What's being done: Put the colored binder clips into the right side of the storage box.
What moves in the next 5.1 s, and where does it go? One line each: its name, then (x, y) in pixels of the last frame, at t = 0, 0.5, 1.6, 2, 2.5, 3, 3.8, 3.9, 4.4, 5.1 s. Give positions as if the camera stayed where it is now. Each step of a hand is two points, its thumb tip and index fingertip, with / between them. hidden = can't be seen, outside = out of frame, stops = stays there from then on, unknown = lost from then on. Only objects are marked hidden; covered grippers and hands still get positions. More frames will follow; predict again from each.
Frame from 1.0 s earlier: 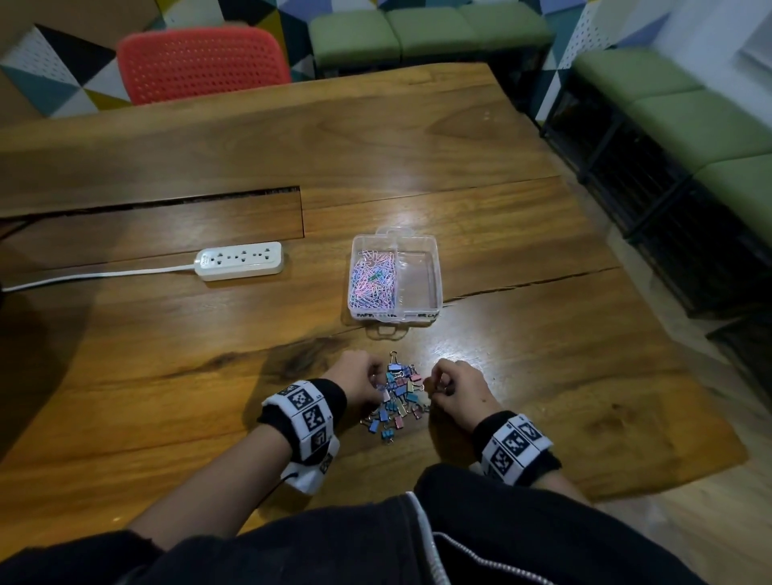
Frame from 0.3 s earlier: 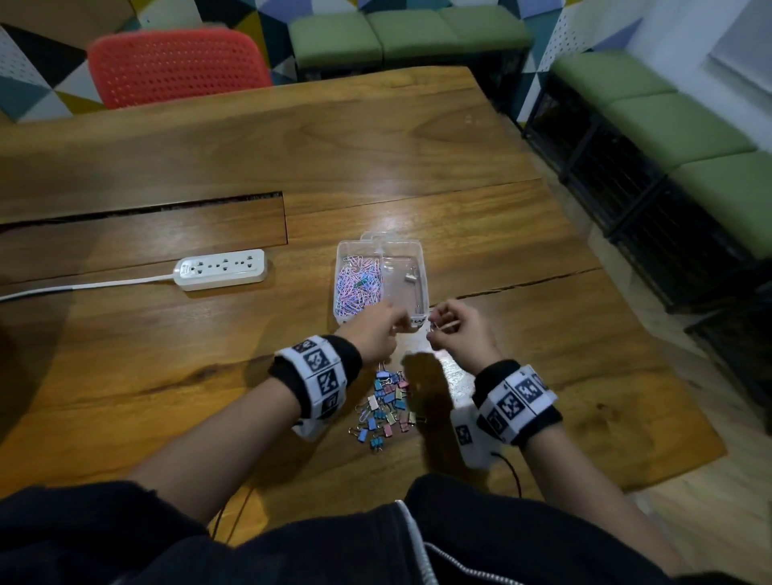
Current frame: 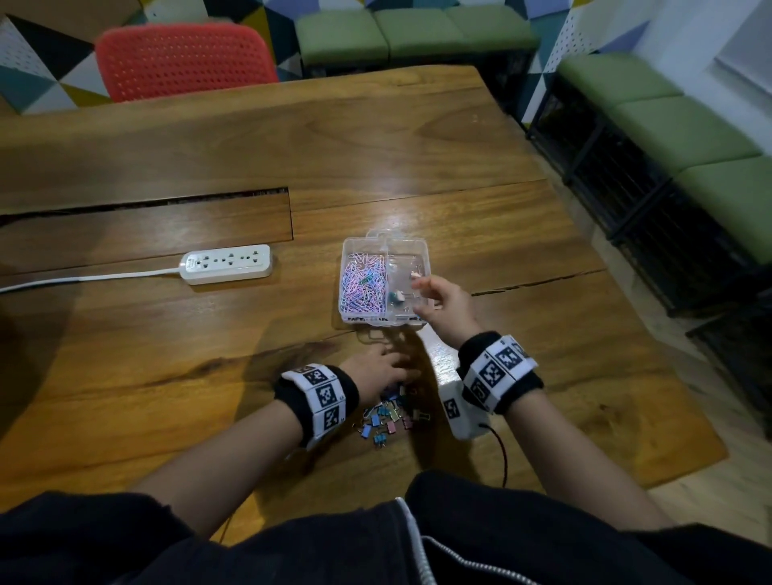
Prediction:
blue binder clip: (365, 431) (365, 431) (365, 431) (365, 431) (365, 431) (365, 431) (365, 419) (365, 418) (388, 348) hidden
yellowish binder clip: hidden hidden (421, 376) (413, 359) hidden hidden hidden hidden hidden hidden
left hand: (382, 390)/(422, 368) (373, 388)/(377, 388) (370, 411)/(394, 390) (365, 411)/(376, 399) (381, 391)/(383, 388) (403, 323)/(410, 307) (370, 419)/(375, 409) (371, 415)/(373, 405) (393, 355)/(394, 347) (384, 434)/(411, 401)
right hand: (413, 305)/(409, 287) (407, 417)/(396, 382) (431, 378)/(431, 381) (429, 370)/(414, 344) (424, 377)/(419, 376) (430, 354)/(423, 352) (430, 436)/(414, 398) (429, 424)/(410, 391) (419, 422)/(412, 410) (431, 420)/(425, 416)

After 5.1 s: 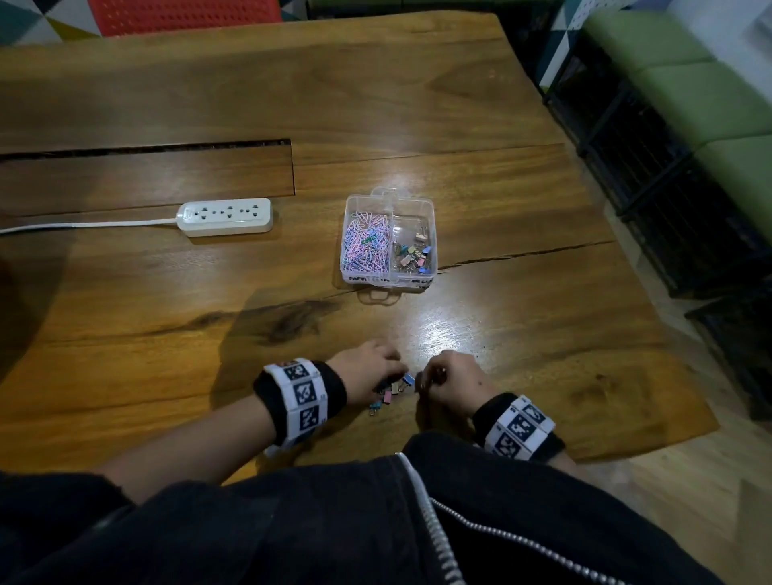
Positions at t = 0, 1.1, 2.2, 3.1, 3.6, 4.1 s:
teal binder clip: (375, 405) (375, 405) hidden (411, 247) hidden hidden
pink binder clip: (387, 396) (391, 397) (415, 384) hidden hidden hidden
left hand: (381, 392)/(409, 362) (412, 289)/(419, 281) (379, 404)/(388, 397) (422, 250)/(422, 247) (354, 388)/(350, 373) (367, 308)/(361, 315)
right hand: (429, 380)/(423, 377) (401, 398)/(389, 381) (415, 383)/(415, 371) (429, 336)/(425, 329) (412, 372)/(408, 371) (385, 358)/(381, 354)

